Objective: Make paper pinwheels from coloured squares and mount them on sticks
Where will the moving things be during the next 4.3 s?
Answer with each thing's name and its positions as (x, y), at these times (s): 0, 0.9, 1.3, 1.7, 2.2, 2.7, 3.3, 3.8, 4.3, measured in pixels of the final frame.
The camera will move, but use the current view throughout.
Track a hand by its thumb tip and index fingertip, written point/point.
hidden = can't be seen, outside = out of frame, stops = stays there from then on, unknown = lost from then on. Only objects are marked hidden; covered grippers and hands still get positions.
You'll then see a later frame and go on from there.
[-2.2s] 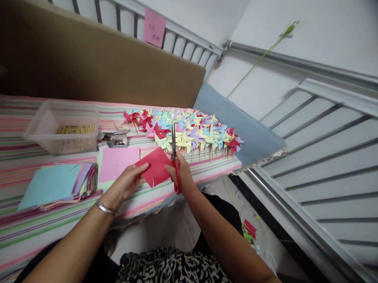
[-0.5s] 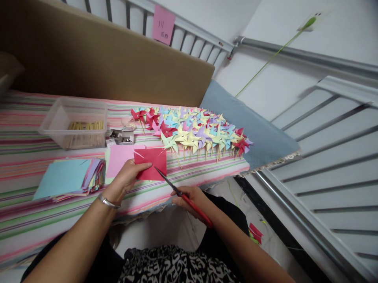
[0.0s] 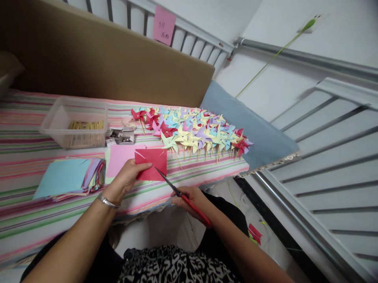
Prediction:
red paper pinwheel square: (152, 164) (163, 185) (160, 167) (155, 163) (151, 163) (152, 165) (153, 166) (151, 166) (121, 146)
red-handled scissors: (181, 195) (184, 173) (181, 160) (178, 165) (187, 194) (186, 197) (186, 195) (185, 195) (162, 174)
left hand: (154, 164)/(154, 160) (164, 184)/(165, 180) (156, 162)/(158, 161) (158, 164)/(157, 158) (155, 164)/(153, 158) (156, 165)/(155, 160) (156, 166)/(157, 159) (154, 165)/(154, 161) (121, 145)/(118, 142)
right hand: (171, 200)/(172, 200) (176, 179)/(173, 165) (173, 165)/(173, 153) (168, 169)/(169, 157) (176, 199)/(175, 196) (176, 203)/(176, 201) (175, 202)/(176, 200) (178, 204)/(177, 200) (163, 179)/(160, 169)

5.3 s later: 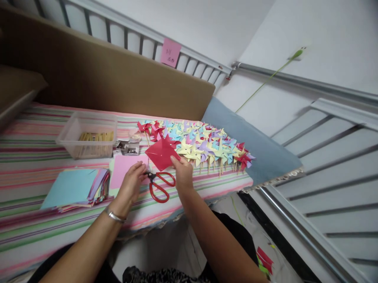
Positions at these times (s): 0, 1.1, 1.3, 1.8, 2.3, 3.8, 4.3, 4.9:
red paper pinwheel square: (162, 153) (157, 169) (156, 170) (152, 171) (155, 174) (168, 195) (168, 200) (175, 182)
left hand: (148, 164)/(148, 161) (155, 170)/(159, 165) (154, 169)/(157, 166) (154, 170)/(154, 168) (158, 174)/(159, 171) unknown
right hand: (170, 157)/(169, 159) (169, 166)/(170, 160) (168, 169)/(170, 161) (177, 184)/(167, 176) (162, 182)/(162, 183) (166, 201)/(163, 179) (170, 205)/(168, 190) (177, 183)/(179, 171)

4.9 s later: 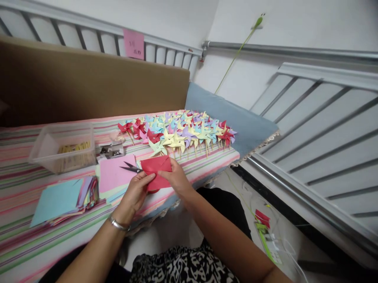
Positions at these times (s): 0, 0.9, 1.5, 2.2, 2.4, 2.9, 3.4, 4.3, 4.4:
red paper pinwheel square: (157, 172) (144, 172) (146, 173) (146, 173) (148, 174) (153, 180) (152, 173) (142, 172) (142, 173)
left hand: (156, 174)/(156, 171) (145, 172)/(144, 171) (149, 175)/(147, 178) (149, 175)/(148, 177) (150, 176)/(148, 177) (153, 183)/(151, 183) (150, 174)/(151, 173) (142, 170)/(141, 170) (143, 171)/(142, 171)
right hand: (158, 172)/(160, 161) (159, 181)/(155, 180) (150, 176)/(150, 177) (151, 175)/(152, 175) (152, 175)/(151, 166) (150, 183)/(143, 166) (152, 169)/(152, 157) (158, 178)/(153, 174) (155, 178)/(152, 178)

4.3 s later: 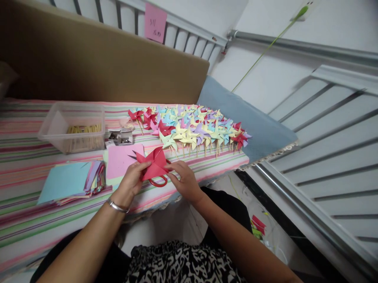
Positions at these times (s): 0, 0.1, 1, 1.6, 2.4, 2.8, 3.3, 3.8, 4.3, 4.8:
left hand: (154, 162)/(152, 161) (155, 163)/(153, 163) (159, 166)/(158, 168) (161, 173)/(159, 172) (161, 165)/(158, 166) (154, 162)/(151, 162) (151, 162)/(148, 161) (151, 162)/(148, 162) (152, 163)/(149, 163) (156, 166)/(154, 166)
right hand: (170, 172)/(165, 168) (167, 172)/(163, 172) (161, 168)/(162, 170) (165, 168)/(156, 154) unknown

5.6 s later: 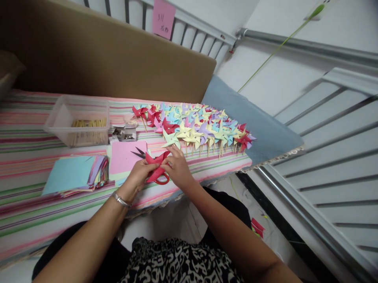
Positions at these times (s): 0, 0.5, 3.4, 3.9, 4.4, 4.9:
red paper pinwheel square: (157, 165) (157, 165) hidden hidden hidden (119, 136)

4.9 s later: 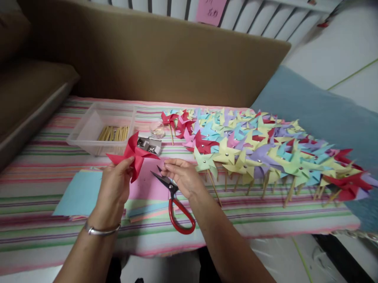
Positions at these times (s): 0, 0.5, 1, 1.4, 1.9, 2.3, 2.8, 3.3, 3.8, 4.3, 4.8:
red paper pinwheel square: (135, 156) (141, 162) (145, 164) (147, 166) (153, 169) (155, 170) (155, 171) (156, 172) stops
small metal pin: (161, 171) (169, 167) (169, 162) (169, 162) hidden hidden hidden hidden hidden hidden hidden
left hand: (135, 158)/(129, 162) (143, 163)/(137, 168) (149, 165)/(143, 168) (150, 166)/(146, 166) (160, 168)/(157, 166) (162, 169)/(159, 166) (162, 169)/(159, 165) (164, 170)/(160, 168) (164, 171)/(161, 169) (165, 173)/(162, 171) (165, 172)/(164, 168)
right hand: (165, 166)/(166, 163) (171, 162)/(172, 163) (168, 163)/(170, 166) (171, 163)/(171, 162) (163, 171)/(159, 173) (163, 171)/(159, 171) (163, 170)/(161, 170) (163, 170)/(163, 172) (163, 171)/(165, 173) (164, 171)/(166, 173) (165, 172)/(164, 166)

